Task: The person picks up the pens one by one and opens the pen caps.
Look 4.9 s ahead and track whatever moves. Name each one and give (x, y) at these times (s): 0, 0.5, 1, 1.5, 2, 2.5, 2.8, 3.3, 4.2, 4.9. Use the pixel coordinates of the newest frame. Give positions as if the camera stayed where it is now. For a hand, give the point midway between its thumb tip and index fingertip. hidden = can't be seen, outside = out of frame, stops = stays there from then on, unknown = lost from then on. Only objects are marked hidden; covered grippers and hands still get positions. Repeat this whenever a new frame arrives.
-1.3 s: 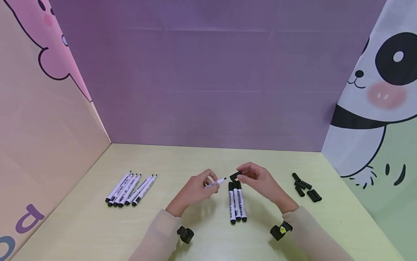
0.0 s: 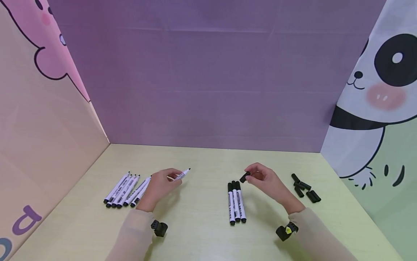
white marker pen: (178, 178) (164, 180) (158, 183) (157, 186) (157, 185) (156, 184) (157, 183) (155, 185) (152, 189) (152, 189)
black pen cap: (245, 177) (251, 176) (267, 177) (279, 175) (288, 175) (291, 177) (291, 178) (290, 181) hidden hidden
left hand: (177, 175) (163, 177) (156, 181) (155, 184) (153, 184) (152, 182) (156, 179) (170, 181) (188, 184) (206, 187)
right hand: (239, 174) (244, 173) (258, 173) (272, 169) (279, 168) (281, 171) (281, 174) (281, 177) (281, 178) (273, 174)

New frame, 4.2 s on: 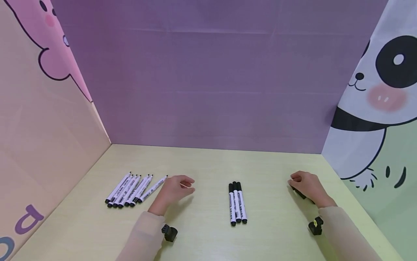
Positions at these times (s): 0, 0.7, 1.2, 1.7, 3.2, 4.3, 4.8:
white marker pen: (233, 207) (233, 207) (233, 207) (233, 207) (217, 196) (218, 190) (218, 186)
left hand: (189, 185) (207, 188) (219, 191) (225, 192) (221, 185) (224, 185) (225, 181)
right hand: (282, 178) (274, 174) (269, 174) (263, 174) (248, 176) (231, 180) (228, 179)

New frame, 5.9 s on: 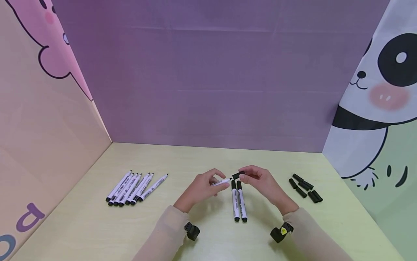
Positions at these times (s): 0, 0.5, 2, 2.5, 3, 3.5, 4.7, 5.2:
white marker pen: (217, 183) (212, 182) (177, 184) (169, 186) (165, 186) (162, 187) (153, 190) (152, 191)
black pen cap: (238, 175) (240, 174) (249, 174) (259, 174) (265, 173) (277, 172) (299, 180) (302, 183)
left hand: (221, 180) (212, 179) (179, 175) (170, 177) (165, 179) (160, 179) (157, 178) (162, 175)
right hand: (232, 173) (235, 172) (243, 170) (255, 171) (260, 170) (272, 170) (292, 176) (295, 179)

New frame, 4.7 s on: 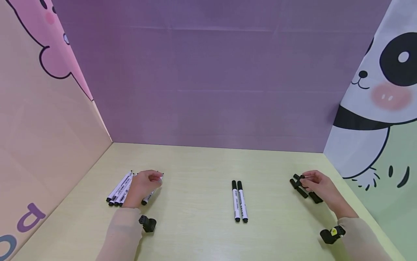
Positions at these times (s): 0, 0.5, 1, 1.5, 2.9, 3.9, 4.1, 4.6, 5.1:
left hand: (158, 178) (163, 175) (168, 174) (174, 175) (197, 179) (211, 182) (217, 185) (228, 190) (229, 190)
right hand: (293, 176) (296, 179) (296, 182) (296, 185) (287, 181) (265, 175) (262, 175) (256, 176) (250, 177)

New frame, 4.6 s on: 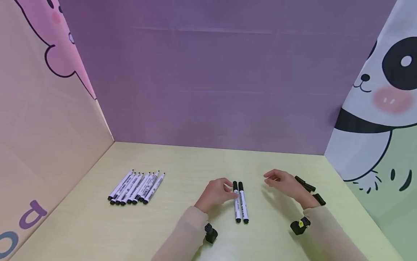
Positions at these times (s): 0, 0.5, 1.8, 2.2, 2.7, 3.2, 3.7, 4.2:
white marker pen: (237, 205) (236, 205) (226, 198) (225, 197) (227, 190) (226, 186) stops
left hand: (229, 190) (230, 191) (229, 188) (229, 189) (229, 187) (230, 183) stops
right hand: (257, 177) (251, 178) (239, 176) (237, 177) (236, 177) (236, 176) stops

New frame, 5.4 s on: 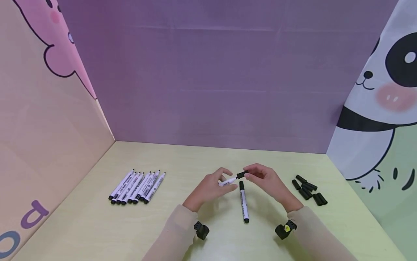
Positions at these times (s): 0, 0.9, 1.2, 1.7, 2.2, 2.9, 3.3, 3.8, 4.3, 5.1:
white marker pen: (223, 183) (213, 180) (206, 180) (194, 177) (182, 178) (174, 182) stops
black pen cap: (242, 175) (244, 174) (246, 174) (247, 175) (252, 174) (258, 174) (265, 173) (275, 175) (285, 176) (300, 187)
left hand: (228, 179) (212, 178) (205, 178) (193, 174) (180, 174) (171, 179) (169, 180) (166, 179) (167, 177) (174, 176)
right hand: (237, 172) (240, 172) (241, 172) (243, 172) (247, 171) (252, 170) (259, 169) (269, 170) (279, 171) (292, 181)

